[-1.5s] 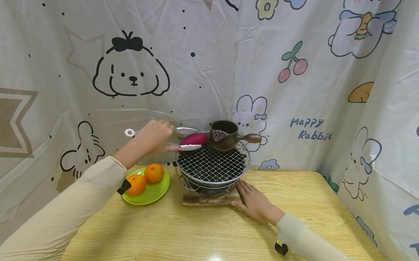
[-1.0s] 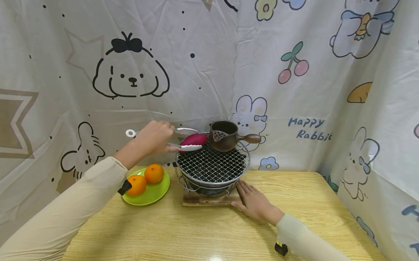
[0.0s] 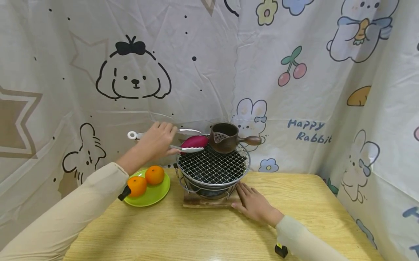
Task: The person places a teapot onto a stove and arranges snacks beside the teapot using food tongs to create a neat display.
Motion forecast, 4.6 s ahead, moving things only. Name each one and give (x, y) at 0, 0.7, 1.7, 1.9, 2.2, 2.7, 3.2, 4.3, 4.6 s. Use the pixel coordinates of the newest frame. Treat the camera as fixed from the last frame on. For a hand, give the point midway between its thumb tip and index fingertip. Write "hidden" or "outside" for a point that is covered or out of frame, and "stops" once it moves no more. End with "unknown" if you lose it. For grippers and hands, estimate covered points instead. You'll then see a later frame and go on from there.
white-tipped metal food tongs: (170, 140) (168, 140) (150, 142) (144, 143) (138, 145) (127, 152) (127, 162) (125, 171) (126, 174)
left hand: (179, 140) (178, 141) (161, 141) (155, 142) (148, 145) (137, 151) (137, 162) (136, 170) (136, 172)

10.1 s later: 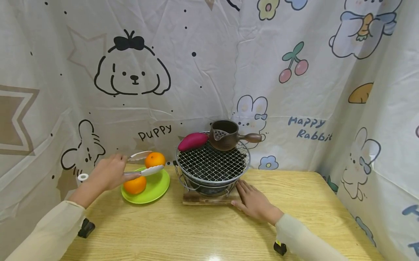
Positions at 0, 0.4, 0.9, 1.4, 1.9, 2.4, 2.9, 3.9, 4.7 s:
white-tipped metal food tongs: (123, 167) (124, 168) (122, 168) (122, 167) (121, 166) (121, 163) (123, 161) (130, 154) (135, 150)
orange: (155, 161) (157, 161) (155, 161) (155, 161) (154, 159) (156, 155) (158, 150) (166, 142) (171, 139)
left hand: (136, 167) (136, 167) (134, 167) (134, 167) (133, 165) (134, 161) (134, 158) (140, 152) (144, 148)

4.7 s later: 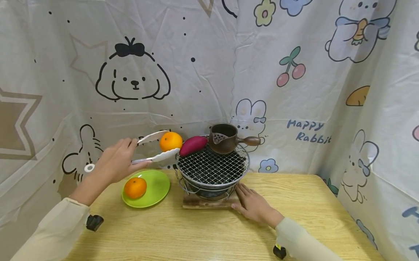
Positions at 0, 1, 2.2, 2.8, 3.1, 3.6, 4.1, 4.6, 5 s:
white-tipped metal food tongs: (135, 154) (141, 149) (163, 151) (170, 152) (175, 152) (181, 155) (184, 157) (187, 157) (189, 158)
orange: (171, 143) (179, 139) (201, 146) (208, 148) (213, 150) (219, 155) (221, 157) (223, 158) (224, 160)
left hand: (145, 152) (151, 148) (172, 151) (178, 153) (183, 153) (189, 156) (193, 158) (196, 159) (197, 159)

